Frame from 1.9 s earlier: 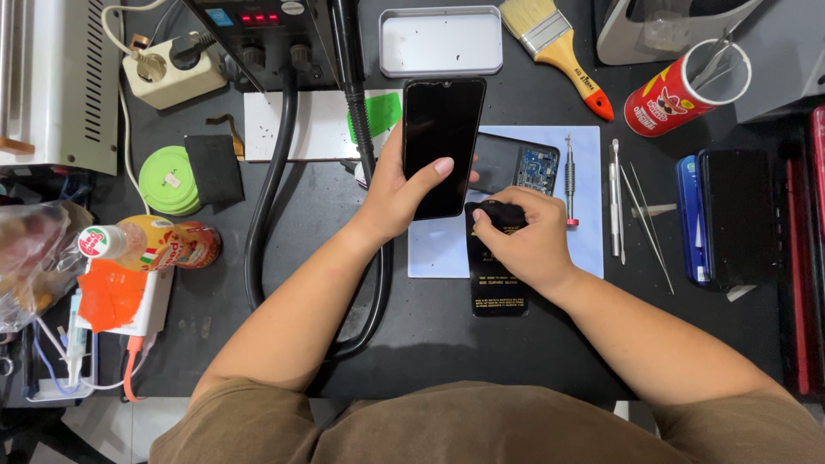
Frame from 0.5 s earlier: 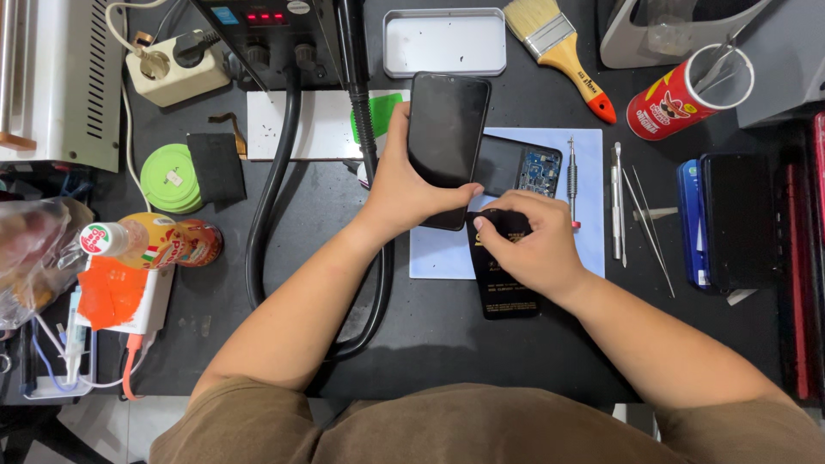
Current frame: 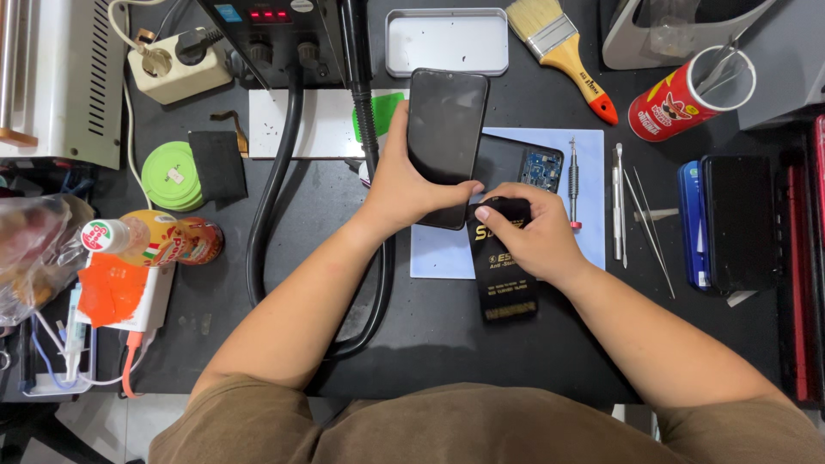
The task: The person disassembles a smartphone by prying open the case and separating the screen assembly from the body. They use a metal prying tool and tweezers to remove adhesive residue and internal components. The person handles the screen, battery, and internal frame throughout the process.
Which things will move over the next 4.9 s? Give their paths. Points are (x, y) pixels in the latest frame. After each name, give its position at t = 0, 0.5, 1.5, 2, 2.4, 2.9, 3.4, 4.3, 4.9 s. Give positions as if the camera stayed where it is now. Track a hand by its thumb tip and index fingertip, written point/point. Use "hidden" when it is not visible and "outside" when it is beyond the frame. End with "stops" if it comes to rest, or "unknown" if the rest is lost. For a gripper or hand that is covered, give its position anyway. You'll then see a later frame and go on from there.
phone screen assembly with orange flex cable: (445, 144) (451, 152) (438, 145) (434, 139) (446, 146) (447, 150) (448, 150) (519, 142) (462, 172)
black phone mid-frame: hidden hidden hidden hidden hidden hidden hidden (518, 146) (467, 174)
black plastic sheet with gold lettering: (503, 260) (502, 265) (507, 258) (507, 256) (508, 260) (511, 262) (515, 258) (605, 308) (612, 305)
left hand: (477, 189)/(435, 101) (478, 197)/(438, 106) (473, 184)/(416, 101) (473, 178)/(410, 100) (475, 187)/(422, 104) (477, 193)/(422, 102) (455, 160)/(421, 100) (476, 174)/(385, 99) (494, 197)/(468, 132)
right hand: (481, 214)/(483, 210) (475, 219)/(476, 215) (482, 214)/(489, 209) (483, 214)/(486, 207) (481, 216)/(483, 208) (478, 222)/(479, 218) (483, 216)/(488, 212) (572, 218)/(582, 205) (580, 190)/(605, 159)

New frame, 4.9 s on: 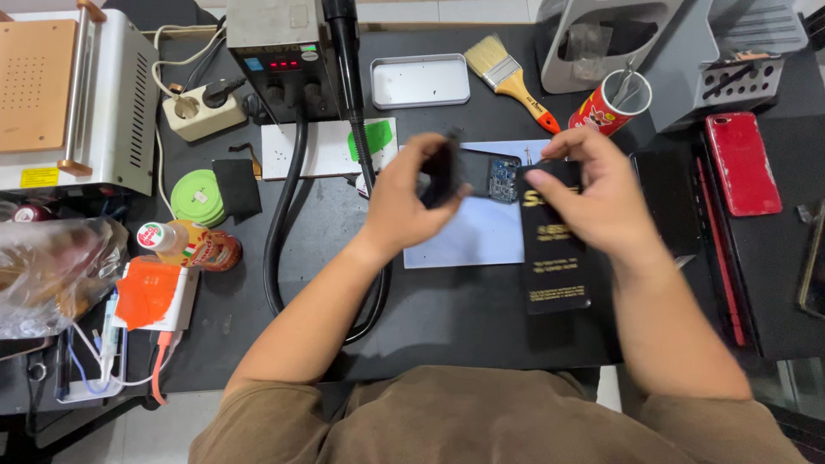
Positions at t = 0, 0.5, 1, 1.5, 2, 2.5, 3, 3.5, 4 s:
phone screen assembly with orange flex cable: (441, 171) (446, 192) (445, 209) (436, 204) (434, 202) (437, 204) (439, 202) (424, 205) (425, 212)
black phone mid-frame: (445, 173) (449, 194) (448, 210) (443, 205) (443, 206) (445, 206) (447, 206) (432, 210) (433, 217)
black plastic sheet with gold lettering: (553, 237) (488, 210) stops
long metal tweezers: hidden hidden (592, 177) (584, 189) (547, 185) (537, 192) (526, 200) (517, 196) (512, 203)
left hand: (467, 189)/(443, 140) (472, 235)/(443, 162) (466, 248)/(446, 167) (457, 247)/(442, 164) (448, 242)/(441, 162) (452, 248)/(438, 165) (441, 235)/(438, 160) (406, 219)/(419, 155) (413, 234)/(424, 162)
right hand: (530, 176)/(545, 152) (549, 170)/(567, 149) (591, 181)/(598, 177) (587, 158)/(590, 135) (506, 189)/(498, 180) (473, 197)/(470, 191) (475, 197)/(473, 187) (464, 193)/(464, 184) (457, 199)/(457, 190)

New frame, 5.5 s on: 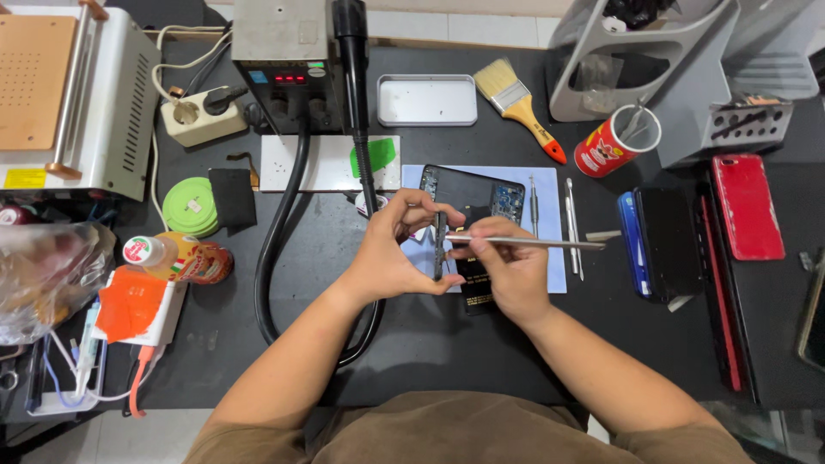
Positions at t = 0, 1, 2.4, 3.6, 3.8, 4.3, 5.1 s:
black plastic sheet with gold lettering: (477, 268) (477, 268) (557, 216) (450, 318) (447, 319) (449, 317) (465, 307)
long metal tweezers: (526, 241) (603, 210) hidden (590, 235) stops
left hand: (457, 283)/(436, 209) (462, 279)/(425, 213) (476, 275)/(418, 214) (478, 257)/(420, 211) stops
right hand: (476, 237)/(470, 236) (608, 226)/(614, 215) (550, 240)/(576, 250) (463, 238)/(473, 227) (462, 235)/(474, 224) (473, 257)/(474, 241) (476, 255)/(478, 224)

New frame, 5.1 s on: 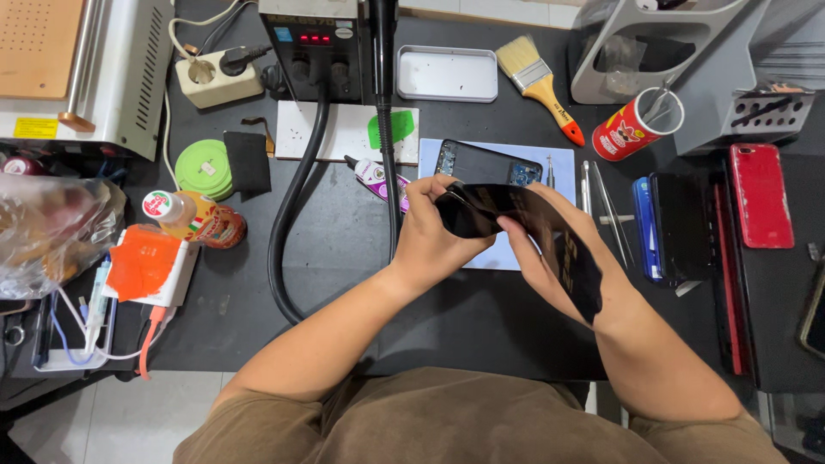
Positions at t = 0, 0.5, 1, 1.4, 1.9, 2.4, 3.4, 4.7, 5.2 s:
phone screen assembly with orange flex cable: (465, 214) (461, 207) (458, 205) (456, 206) (455, 208) (456, 215) (454, 212) (447, 217) (449, 217)
black plastic sheet with gold lettering: (548, 238) (550, 247) (550, 240) (565, 242) (553, 269) (532, 274) (531, 256) (495, 256) (584, 231)
left hand: (494, 228)/(443, 189) (494, 221)/(437, 184) (494, 219)/(437, 184) (491, 221)/(435, 183) (493, 226)/(435, 186) (485, 233)/(437, 188) (487, 226)/(430, 188) stops
right hand: (502, 226)/(505, 196) (505, 220)/(510, 198) (500, 220)/(509, 195) (495, 220)/(506, 211) (496, 222)/(491, 211) (482, 231)/(487, 221) (605, 199)/(621, 168) (492, 263)/(501, 252) (571, 208)/(592, 171)

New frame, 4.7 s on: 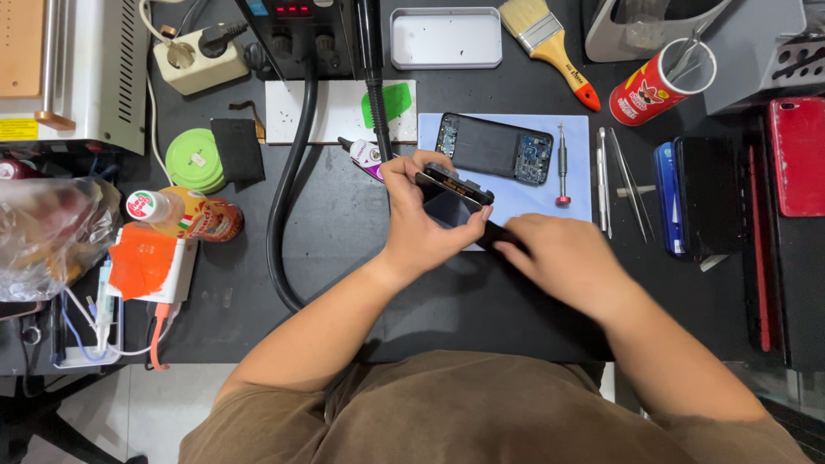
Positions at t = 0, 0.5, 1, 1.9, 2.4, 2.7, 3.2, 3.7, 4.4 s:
phone screen assembly with orange flex cable: (450, 201) (452, 201) (454, 185) (435, 162) (398, 158) (407, 162) stops
black phone mid-frame: (459, 186) (461, 184) (465, 180) (467, 196) (495, 177) (500, 168) (497, 165) (492, 169) (492, 170)
black plastic sheet with gold lettering: (505, 238) (605, 207) (596, 198) stops
left hand: (485, 210)/(422, 172) (486, 213)/(426, 167) (478, 215)/(433, 154) (417, 173)/(427, 120) (358, 118)/(413, 101) (401, 128)/(417, 109) (389, 118)/(416, 104) (406, 125)/(414, 110) (403, 130)/(415, 105)
right hand: (501, 248)/(511, 235) (590, 184)/(615, 140) (482, 250)/(500, 153) (448, 239)/(465, 152) (533, 179)/(474, 153) (544, 150)/(463, 161) (539, 152)/(465, 150) (524, 159)/(457, 162) (526, 160)/(456, 163)

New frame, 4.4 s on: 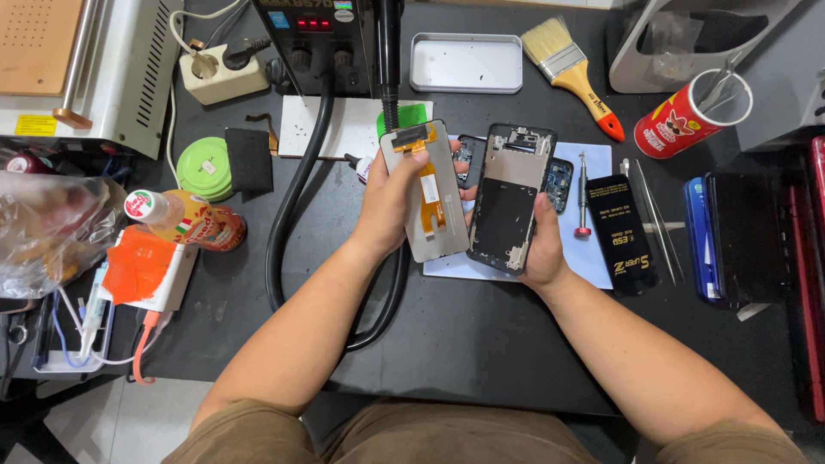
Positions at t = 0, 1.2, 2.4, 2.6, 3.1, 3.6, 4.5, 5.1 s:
left hand: (422, 153)/(436, 131) (390, 137)/(462, 145) (395, 142)/(442, 125) (396, 138)/(442, 131) (395, 138)/(439, 135) (401, 144)/(444, 135) (399, 147)/(447, 125) (400, 146)/(435, 130)
right hand: (547, 189)/(475, 190) (556, 180)/(487, 177) (553, 182)/(489, 173) (553, 183)/(489, 174) (552, 183)/(489, 175) (553, 183)/(491, 170) (555, 183)/(492, 168) (556, 184)/(492, 179)

